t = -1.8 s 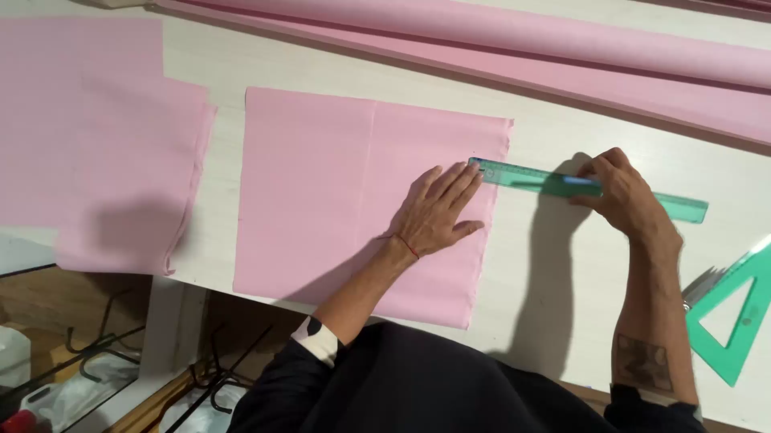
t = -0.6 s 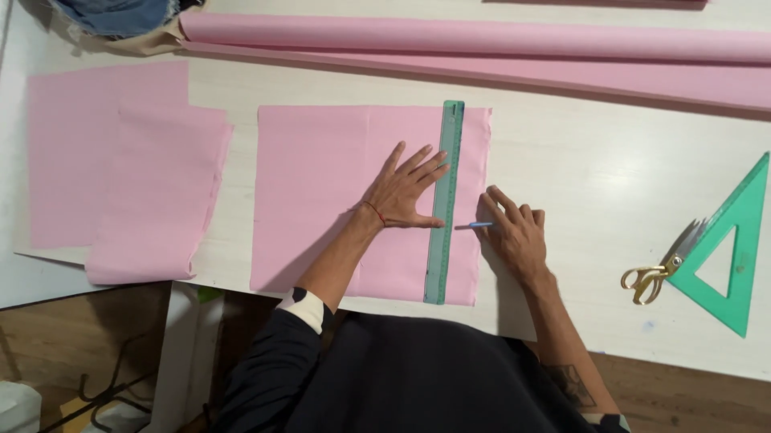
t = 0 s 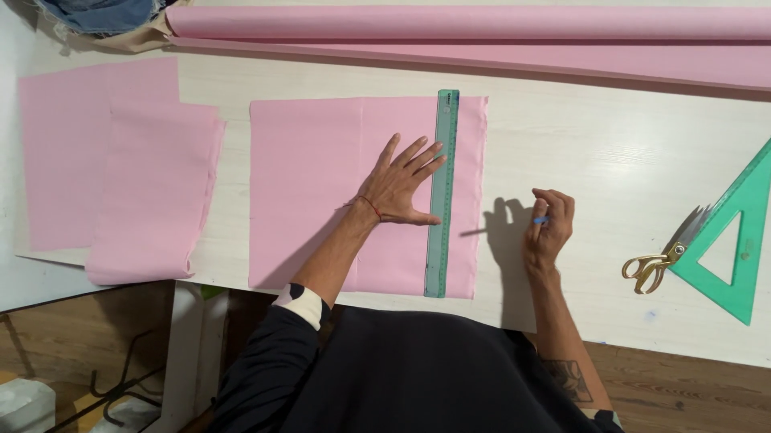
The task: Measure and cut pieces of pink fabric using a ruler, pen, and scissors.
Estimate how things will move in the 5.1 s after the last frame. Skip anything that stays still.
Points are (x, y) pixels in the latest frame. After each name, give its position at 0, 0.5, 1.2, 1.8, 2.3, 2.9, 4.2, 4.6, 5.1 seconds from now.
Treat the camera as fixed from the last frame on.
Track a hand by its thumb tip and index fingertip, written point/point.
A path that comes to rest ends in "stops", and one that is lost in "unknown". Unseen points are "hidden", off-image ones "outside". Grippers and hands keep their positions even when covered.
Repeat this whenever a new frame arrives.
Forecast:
green straight ruler: (442, 194) (442, 194) (443, 197) (441, 194) (442, 189) (417, 186) (356, 166) stops
blue pen: (541, 220) (566, 221) (488, 128) (468, 116) (465, 318) (481, 284) (666, 314) stops
gold-handled scissors: (665, 259) (665, 259) (665, 259) (665, 259) (665, 259) (665, 259) (647, 281) (497, 350) (463, 350)
pink fabric rectangle: (418, 196) (418, 196) (418, 196) (418, 196) (418, 196) (418, 196) (430, 197) (430, 184) (430, 184)
left hand: (439, 229)/(443, 158) (439, 228)/(442, 159) (439, 230)/(443, 160) (438, 228)/(441, 160) (438, 224)/(441, 154) (417, 219)/(420, 152) (449, 291)/(446, 275) (446, 320)/(444, 282) (454, 296)/(449, 277)
right hand: (538, 197)/(533, 193) (568, 207)/(554, 200) (487, 127)/(489, 124) (470, 121)/(473, 119) (472, 307)/(466, 308) (487, 293)/(482, 274) (646, 299)/(681, 300) (508, 361)/(496, 349) (484, 341)/(464, 352)

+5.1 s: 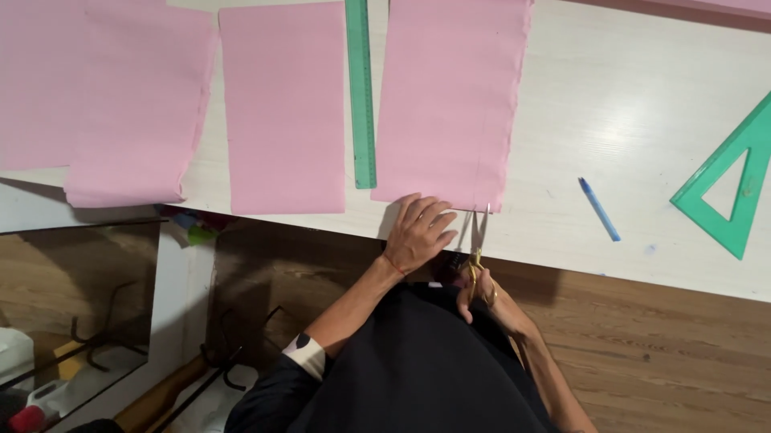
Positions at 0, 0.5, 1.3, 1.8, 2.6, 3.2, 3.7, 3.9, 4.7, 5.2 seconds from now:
gold-handled scissors: (476, 259) (527, 272) (604, 239) (495, 253) (493, 248) (494, 245) stops
pink fabric rectangle: (448, 103) (454, 108) (464, 114) (460, 114) (459, 113) (461, 116) (464, 119) stops
left hand: (458, 236)/(453, 216) (466, 212)/(466, 209) (475, 218)/(477, 214) (480, 219)/(481, 215) (480, 221)/(478, 216) (480, 225)/(479, 220) (482, 228)/(481, 223) (481, 232)/(481, 227) (480, 238)/(477, 234) (476, 242)/(476, 234)
right hand: (490, 271)/(467, 290) (496, 285)/(494, 280) (569, 243)/(563, 251) (485, 269)/(473, 285) (481, 266)/(470, 281) (484, 264)/(475, 281) (484, 260)/(470, 276) (481, 265)/(473, 280) (486, 257)/(474, 275) (484, 258)/(473, 275)

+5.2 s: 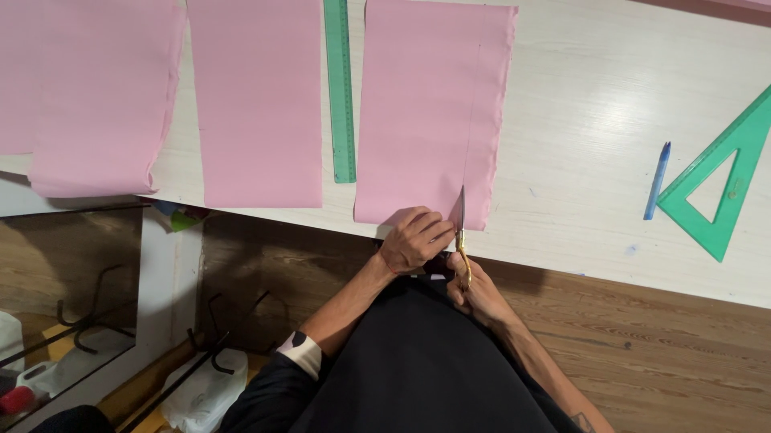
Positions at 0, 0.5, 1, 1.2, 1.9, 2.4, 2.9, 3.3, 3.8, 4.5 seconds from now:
gold-handled scissors: (461, 239) (460, 237) (461, 229) (461, 223) (460, 205) (460, 191) (464, 177) (464, 163) (465, 146) (465, 117)
left hand: (448, 237)/(449, 230) (448, 251)/(462, 233) (458, 258)/(461, 234) (461, 259)/(461, 236) (461, 277)/(456, 244) (462, 278)/(450, 248) (454, 272)/(441, 259) (455, 274)/(446, 254) (455, 274)/(449, 251) (457, 274)/(455, 243)
right hand: (456, 254)/(445, 270) (453, 251)/(440, 266) (456, 243)/(444, 261) (457, 238)/(444, 258) (458, 217)/(445, 236) (460, 203)/(444, 220) (464, 190)/(448, 210) (464, 177)/(450, 199) (465, 159)/(447, 184) (469, 126)/(452, 157)

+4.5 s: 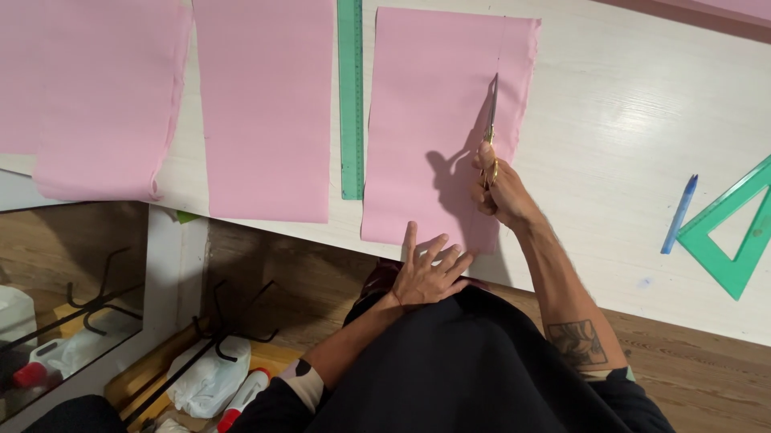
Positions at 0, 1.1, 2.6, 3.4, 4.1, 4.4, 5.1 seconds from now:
gold-handled scissors: (489, 133) (493, 89) (549, 77) (671, 134) stops
pink fabric rectangle: (443, 131) (440, 126) (438, 115) stops
narrow pink fabric strip: hidden hidden (496, 160) (514, 151) (544, 211) (553, 215) (588, 190)
left hand: (468, 288)/(467, 256) (469, 289)/(471, 251) (469, 295)/(466, 260) (508, 211)/(517, 197) (517, 205)/(521, 191) (533, 210)/(533, 202) (582, 167)/(574, 109)
right hand: (492, 142)/(470, 170) (497, 100)/(471, 129) (526, 118)/(522, 123) (513, 210)/(518, 164) (569, 195)/(576, 173) (543, 219)/(541, 206) outside

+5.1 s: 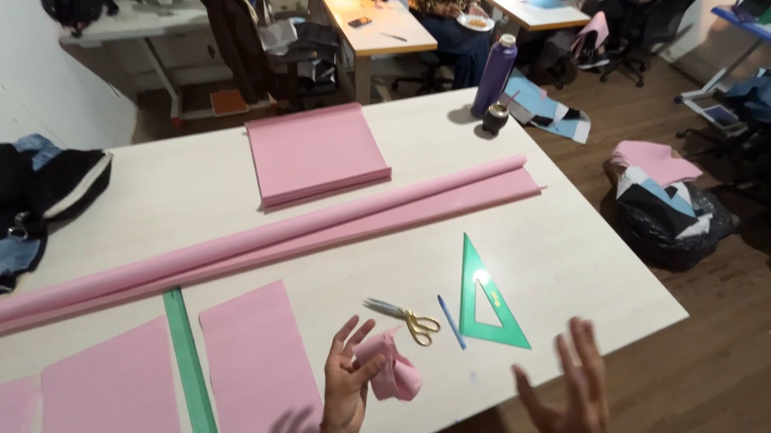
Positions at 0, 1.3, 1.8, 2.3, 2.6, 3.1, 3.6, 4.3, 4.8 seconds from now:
pink fabric rectangle: (259, 367) (259, 367) (259, 367) (259, 367) (259, 367) (272, 352) (145, 423) (132, 426) (138, 414)
pink fabric rectangle: (111, 387) (111, 387) (111, 387) (111, 387) (111, 387) (111, 387) (147, 415) (196, 424) (196, 424)
narrow pink fabric strip: (389, 367) outside outside stops
left hand: (383, 352)/(363, 318) outside (142, 382)/(71, 382) (57, 355)/outside (169, 411)/(139, 386) outside/(150, 409) outside/(137, 421) (189, 380)/(173, 344) (196, 393)/(178, 347)

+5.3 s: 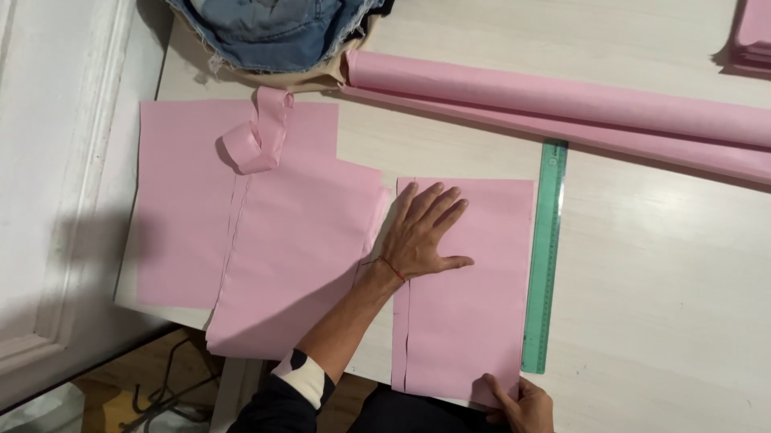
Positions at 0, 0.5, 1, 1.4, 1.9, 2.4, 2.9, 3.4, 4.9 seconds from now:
pink fabric rectangle: (469, 289) (469, 289) (465, 290) (466, 288) (471, 280) (462, 291) (451, 292) stops
pink fabric rectangle: (459, 289) (459, 289) (459, 289) (459, 289) (453, 270) (445, 277) (439, 281) (437, 285) (442, 271)
left hand: (472, 267)/(463, 204) (471, 269)/(462, 205) (471, 258)/(471, 203) (486, 264)/(486, 204) (487, 255)/(491, 198) (481, 259)/(485, 203) (491, 259)/(482, 203) (492, 265)/(487, 209) (445, 270)/(442, 212)
right hand: (489, 377)/(498, 385) (487, 381)/(495, 390) (481, 376)/(492, 382) (483, 381)/(488, 382) (492, 382)/(501, 393) (492, 391)/(505, 394) (480, 397)/(491, 405) (480, 402)/(490, 411) (499, 384)/(509, 388)

